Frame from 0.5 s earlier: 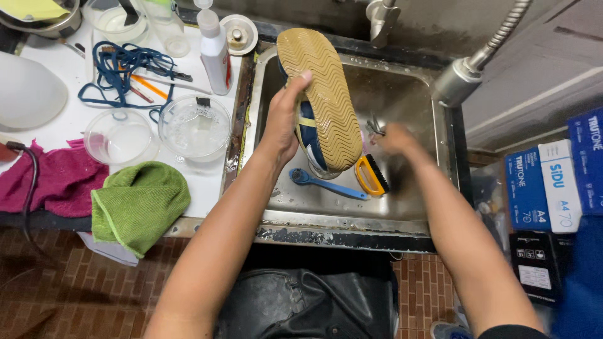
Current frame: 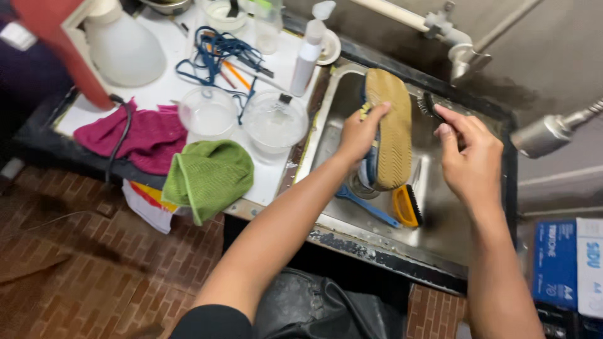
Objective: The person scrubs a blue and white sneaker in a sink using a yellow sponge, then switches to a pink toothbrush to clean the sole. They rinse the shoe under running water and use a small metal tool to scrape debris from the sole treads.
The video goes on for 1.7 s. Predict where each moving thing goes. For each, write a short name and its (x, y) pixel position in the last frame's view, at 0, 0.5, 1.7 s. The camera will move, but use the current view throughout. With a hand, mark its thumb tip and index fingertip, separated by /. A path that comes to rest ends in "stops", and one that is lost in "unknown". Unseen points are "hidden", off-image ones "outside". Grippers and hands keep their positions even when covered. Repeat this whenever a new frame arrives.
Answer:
small black cleaning brush: (432, 110) (280, 122) (418, 158)
left hand: (396, 112)/(389, 120) (389, 113)/(370, 118) (404, 113)/(391, 110)
right hand: (443, 136)/(435, 121) (268, 143)/(310, 128) (427, 147)/(431, 169)

